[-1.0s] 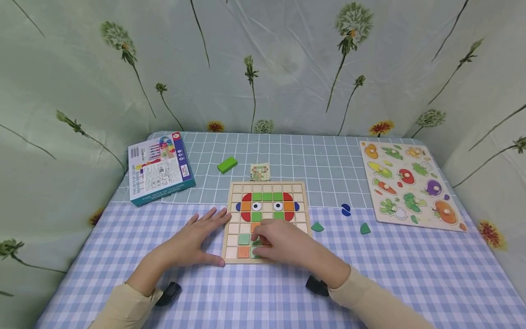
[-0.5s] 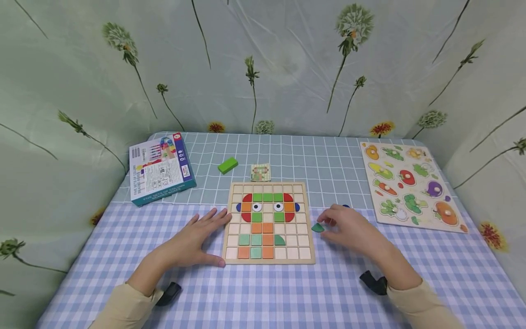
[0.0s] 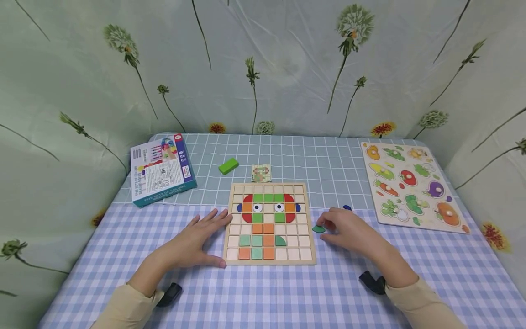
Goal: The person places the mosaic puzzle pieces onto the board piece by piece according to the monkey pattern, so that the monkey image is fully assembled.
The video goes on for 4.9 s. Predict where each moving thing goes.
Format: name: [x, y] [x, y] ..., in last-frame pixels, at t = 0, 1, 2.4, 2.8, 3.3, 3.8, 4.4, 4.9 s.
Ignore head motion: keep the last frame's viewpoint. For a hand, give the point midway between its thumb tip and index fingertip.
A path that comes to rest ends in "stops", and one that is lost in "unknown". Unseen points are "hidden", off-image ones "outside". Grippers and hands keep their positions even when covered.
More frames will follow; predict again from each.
green quarter-circle tile: [319, 228] [321, 224] [319, 223] [286, 222] [254, 224] [248, 228] stops
right hand: [319, 236] [318, 229] [318, 227] [287, 226] [252, 229] [245, 231] [243, 233] [242, 238]

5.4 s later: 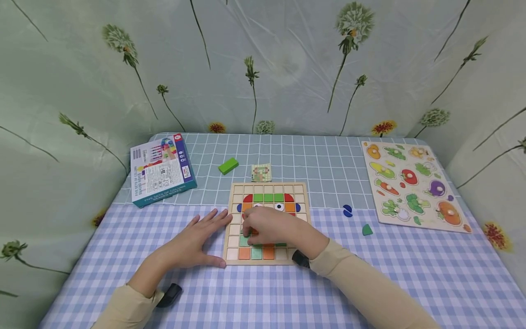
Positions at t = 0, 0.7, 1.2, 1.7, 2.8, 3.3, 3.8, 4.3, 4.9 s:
green quarter-circle tile: [367, 229] [367, 229] [367, 229] [366, 228] [360, 227] [317, 225] [267, 234] [237, 247] [232, 250]
right hand: [243, 242] [257, 233] [339, 221] [367, 232] [358, 234] [315, 231] [265, 240] [237, 253] [232, 257]

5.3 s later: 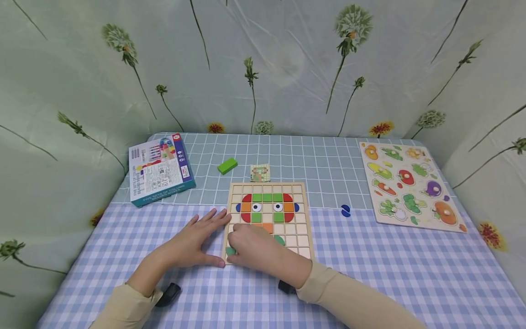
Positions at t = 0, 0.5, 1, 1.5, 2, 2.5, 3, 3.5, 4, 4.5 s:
blue half-circle tile: [345, 214] [345, 214] [345, 214] [345, 214] [346, 214] [342, 220] [342, 218] [333, 217] [278, 220] [235, 236]
right hand: [230, 258] [230, 257] [263, 234] [346, 209] [344, 218] [339, 224] [341, 225] [331, 222] [276, 226] [231, 241]

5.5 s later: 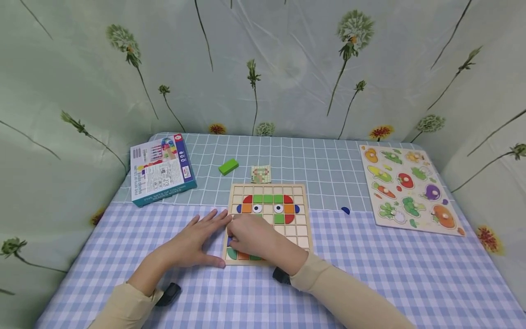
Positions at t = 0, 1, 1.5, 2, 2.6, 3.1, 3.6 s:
blue half-circle tile: [346, 210] [346, 210] [345, 210] [344, 208] [335, 206] [297, 207] [254, 219]
right hand: [228, 243] [347, 209] [344, 214] [341, 214] [332, 211] [295, 212] [250, 224]

